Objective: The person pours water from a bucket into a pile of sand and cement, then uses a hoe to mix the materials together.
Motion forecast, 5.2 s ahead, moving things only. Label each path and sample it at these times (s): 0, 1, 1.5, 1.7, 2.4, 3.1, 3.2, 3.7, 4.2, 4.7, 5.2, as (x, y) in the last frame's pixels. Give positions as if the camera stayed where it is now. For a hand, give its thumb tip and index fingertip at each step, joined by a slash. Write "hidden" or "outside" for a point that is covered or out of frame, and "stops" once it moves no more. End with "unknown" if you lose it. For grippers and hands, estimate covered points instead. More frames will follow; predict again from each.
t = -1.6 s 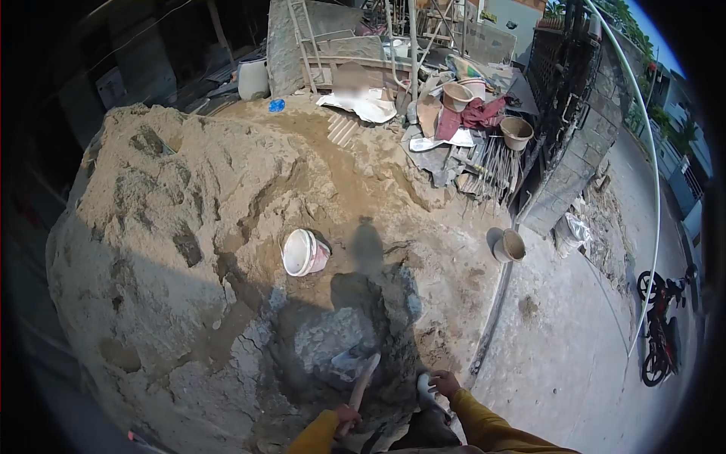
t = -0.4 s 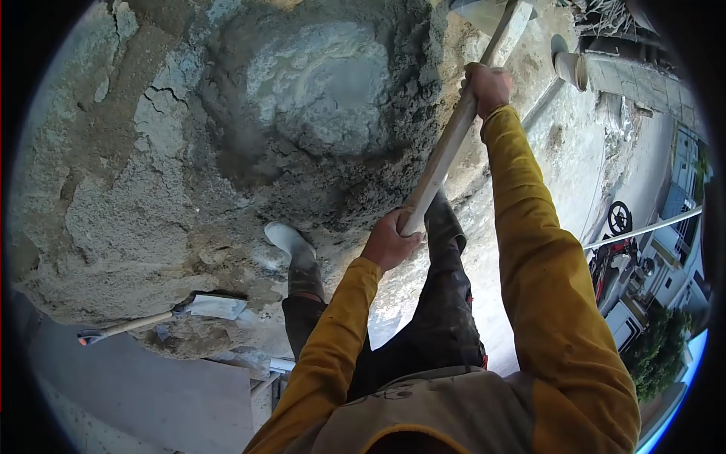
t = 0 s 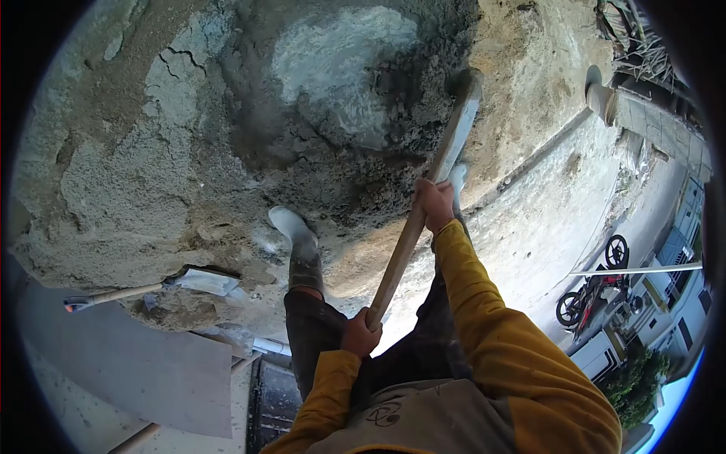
wooden-handled hoe: (437, 173) (398, 194) (497, 187) (453, 178) (501, 202) (439, 178) (471, 168) (432, 152) (450, 109) (443, 165) (365, 141)
left hand: (381, 324)/(372, 313) (314, 370)/(306, 363) (440, 226)/(438, 208) (381, 244)/(377, 222) (419, 260)/(419, 242) (332, 331)/(323, 312) (355, 307)/(347, 290) (366, 288)/(357, 277) (390, 216)/(385, 202) (386, 324)/(378, 319) (352, 266)/(340, 249)
right hand: (418, 180)/(419, 186) (372, 234)/(377, 235) (510, 159)/(510, 162) (468, 149)/(468, 153) (502, 182)/(502, 186) (414, 188)/(422, 188) (448, 174)/(459, 173) (413, 156)/(421, 155) (451, 82)/(454, 89) (405, 200)/(415, 190) (362, 117)/(365, 121)

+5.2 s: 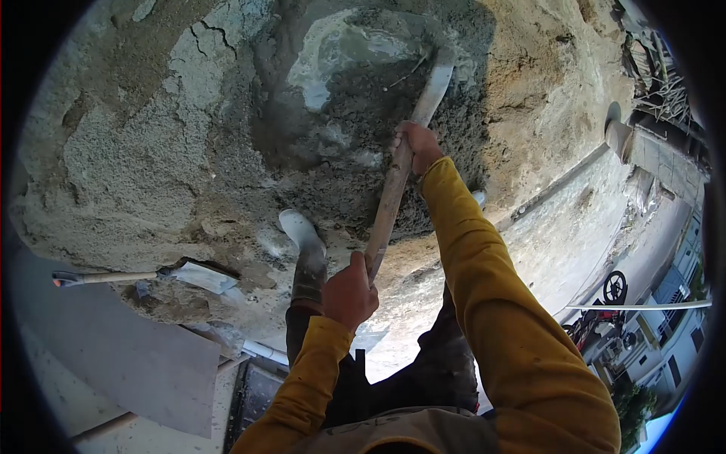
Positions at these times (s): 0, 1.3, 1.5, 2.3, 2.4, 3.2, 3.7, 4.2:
wooden-handled hoe: (403, 153) (508, 137) (451, 168) (401, 216) (411, 246) (426, 129) (401, 62) (428, 176)
left hand: (373, 284)/(363, 265) (504, 292)/(489, 277) (438, 352)/(422, 333) (275, 353)/(275, 338) (267, 374)/(265, 362) (451, 329)/(440, 324) (409, 232)/(401, 218) (465, 370)/(455, 356)
right hand: (399, 128)/(402, 132) (491, 104)/(496, 106) (434, 181)/(445, 176) (373, 218)/(377, 220) (365, 256)/(368, 259) (414, 141)/(420, 144) (383, 45)/(385, 49) (411, 202)/(415, 196)

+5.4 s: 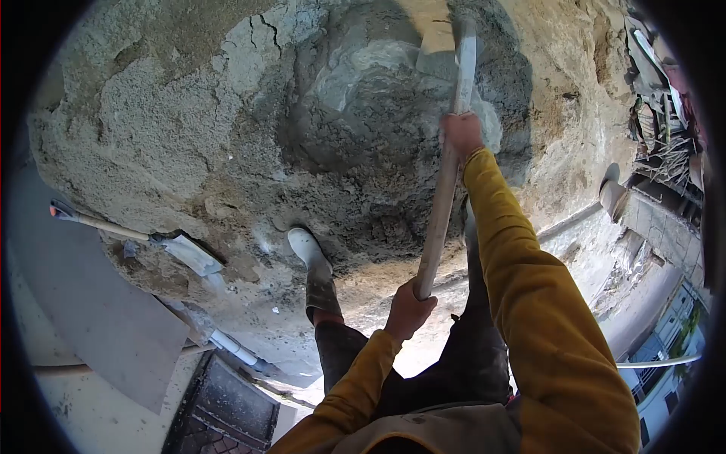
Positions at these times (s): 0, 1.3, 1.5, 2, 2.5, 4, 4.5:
wooden-handled hoe: (455, 142) (385, 168) (423, 210) (410, 201) (410, 221) (399, 216) (401, 226)
left hand: (438, 309)/(429, 306) (390, 357)/(381, 347) (389, 422)/(378, 404) (320, 319)/(322, 298) (321, 393)/(316, 383) (316, 327)/(313, 315) (338, 380)/(333, 365)
right hand: (443, 128)/(444, 135) (372, 172)/(376, 174) (402, 231)/(404, 234) (417, 178)/(419, 180) (382, 229)/(386, 235) (399, 196)/(402, 198) (387, 206)/(394, 211)

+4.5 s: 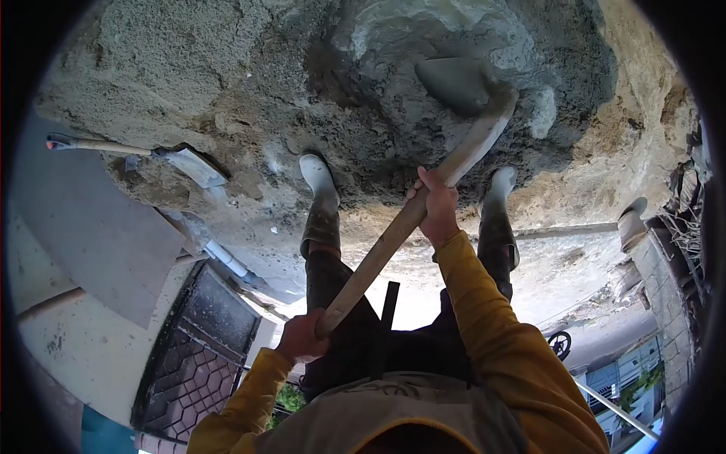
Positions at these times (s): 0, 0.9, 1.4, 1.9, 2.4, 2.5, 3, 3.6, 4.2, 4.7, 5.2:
wooden-handled hoe: (429, 199) (505, 205) (456, 168) (436, 181) (468, 121) (450, 138) (518, 207) (425, 257) (482, 130) (465, 209) (431, 197)
left hand: (327, 338)/(325, 321) (366, 379)/(365, 354) (275, 287)/(278, 273) (309, 342)/(302, 331) (374, 242)/(369, 224) (350, 280)/(345, 260) (388, 281)/(392, 262) (261, 357)/(259, 345) (372, 244)/(371, 224) (341, 354)/(340, 340) (291, 300)/(292, 289)
right hand: (419, 173)/(425, 179) (488, 204)/(491, 208) (435, 155)/(435, 160) (411, 180)/(417, 187) (483, 78)/(484, 85) (452, 110)/(453, 115) (542, 169)/(539, 177) (379, 259)/(381, 264) (504, 80)/(503, 83) (446, 207)/(447, 212) (422, 184)/(422, 190)

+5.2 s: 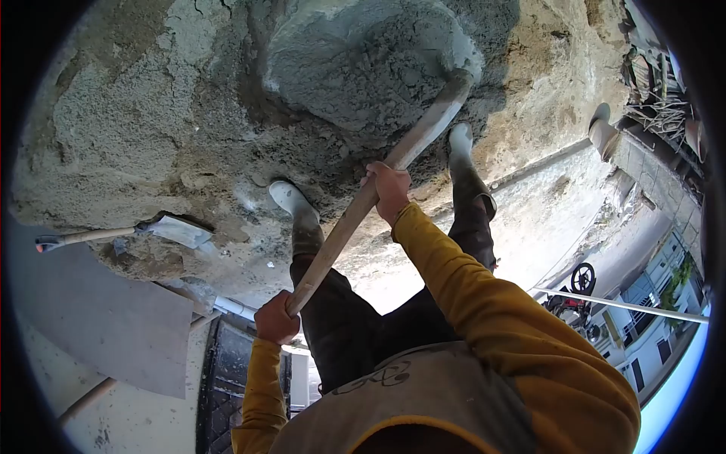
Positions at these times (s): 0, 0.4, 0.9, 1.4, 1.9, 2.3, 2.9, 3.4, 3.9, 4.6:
wooden-handled hoe: (386, 173) (394, 190) (433, 101) (483, 108) (468, 128) (502, 153) (480, 111) (441, 86) (402, 90) (520, 136)
tan bucket with wire handle: (605, 138) (605, 138) (605, 138) (605, 138) (605, 138) (605, 138) (605, 138) (605, 138) (602, 142) (581, 175)
left hand: (295, 313)/(293, 302) (332, 365)/(326, 352) (382, 261)/(372, 243) (463, 273)/(439, 262) (388, 266)/(375, 265) (435, 234)/(410, 235) (433, 230)/(406, 234) (477, 257)/(468, 267) (448, 278)/(425, 294) (486, 249)/(463, 225)
right hand: (374, 164)/(376, 169) (371, 199)/(377, 203) (423, 78)/(425, 83) (508, 131)/(501, 130) (558, 292)/(556, 292) (542, 304)/(540, 299) (603, 226)/(600, 223) (601, 161)/(599, 163) (594, 152)/(597, 156) (614, 193)/(609, 199)

